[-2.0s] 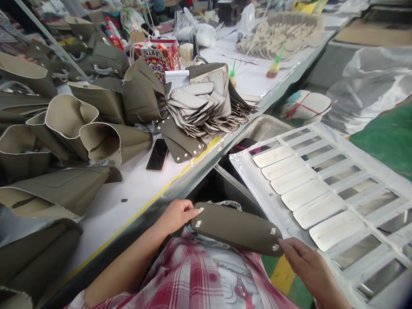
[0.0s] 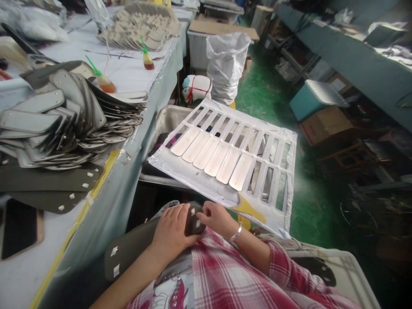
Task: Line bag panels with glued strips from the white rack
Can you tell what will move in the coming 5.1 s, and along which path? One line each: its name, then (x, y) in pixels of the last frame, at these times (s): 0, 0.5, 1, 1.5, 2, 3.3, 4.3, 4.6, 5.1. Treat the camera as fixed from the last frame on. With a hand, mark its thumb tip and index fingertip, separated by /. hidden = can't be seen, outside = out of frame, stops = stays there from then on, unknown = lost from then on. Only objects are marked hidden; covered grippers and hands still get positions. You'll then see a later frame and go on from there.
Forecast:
olive studded bag base panel: (147, 240) (145, 243) (143, 239) (139, 242) (139, 243) (154, 238) (150, 243) (148, 244) (152, 243)
left hand: (199, 235)/(191, 206) (170, 250)/(172, 232) (98, 259)/(93, 261) (94, 263)/(90, 262) (98, 268)/(89, 263) (152, 260)/(140, 224) (152, 259)/(142, 230) (153, 265)/(140, 229) (144, 247)/(141, 231)
right hand: (200, 215)/(208, 217) (183, 217)/(187, 199) (115, 278)/(103, 242) (111, 283)/(101, 244) (107, 280)/(99, 247) (168, 254)/(164, 213) (152, 231)/(161, 222) (149, 230)/(160, 222) (153, 232)/(164, 219)

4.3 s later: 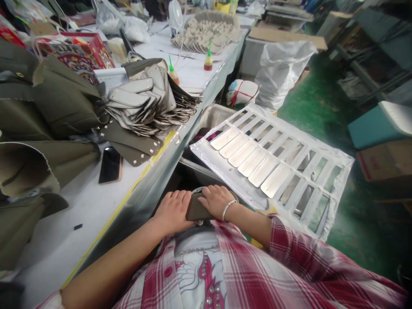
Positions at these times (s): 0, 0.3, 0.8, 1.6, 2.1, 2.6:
olive studded bag base panel: (196, 207) (195, 207) (198, 208) (203, 206) (198, 209) (205, 211)
left hand: (198, 219)/(192, 195) (199, 223)/(191, 194) (194, 207)/(191, 195) (194, 202)/(193, 193) (227, 222)/(223, 191) (234, 223)/(235, 187)
right hand: (200, 198)/(205, 195) (198, 197)/(205, 194) (201, 199)/(207, 194) (216, 181)/(215, 178) (239, 173)/(229, 174) unknown

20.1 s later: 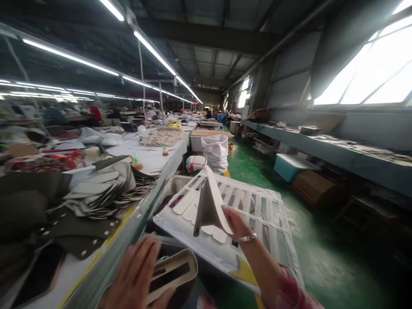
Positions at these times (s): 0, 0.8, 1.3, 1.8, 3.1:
cream lining strip: (212, 203) (144, 246) (147, 269) (142, 285) (151, 283)
olive open bag body: (158, 282) outside (138, 308) outside (153, 302)
left hand: (176, 278)/(174, 243) (110, 289)/(129, 255) (94, 289)/(102, 268) (110, 292)/(108, 277) outside/(176, 265)
right hand: (220, 207)/(213, 210) (162, 265)/(160, 230) (167, 279)/(158, 244) (165, 292)/(149, 266) (192, 259)/(186, 258)

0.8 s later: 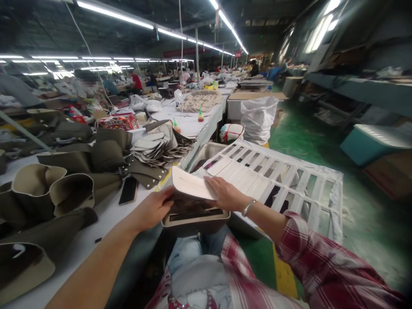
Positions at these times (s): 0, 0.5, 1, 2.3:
cream lining strip: (193, 185) (195, 204) (191, 214) (194, 218)
left hand: (176, 202)/(185, 187) (163, 203)/(165, 194) (171, 209)/(168, 202) (205, 231)/(215, 208)
right hand: (207, 202)/(205, 178) (209, 213)/(202, 189) (206, 221)/(195, 202) (228, 208)/(222, 207)

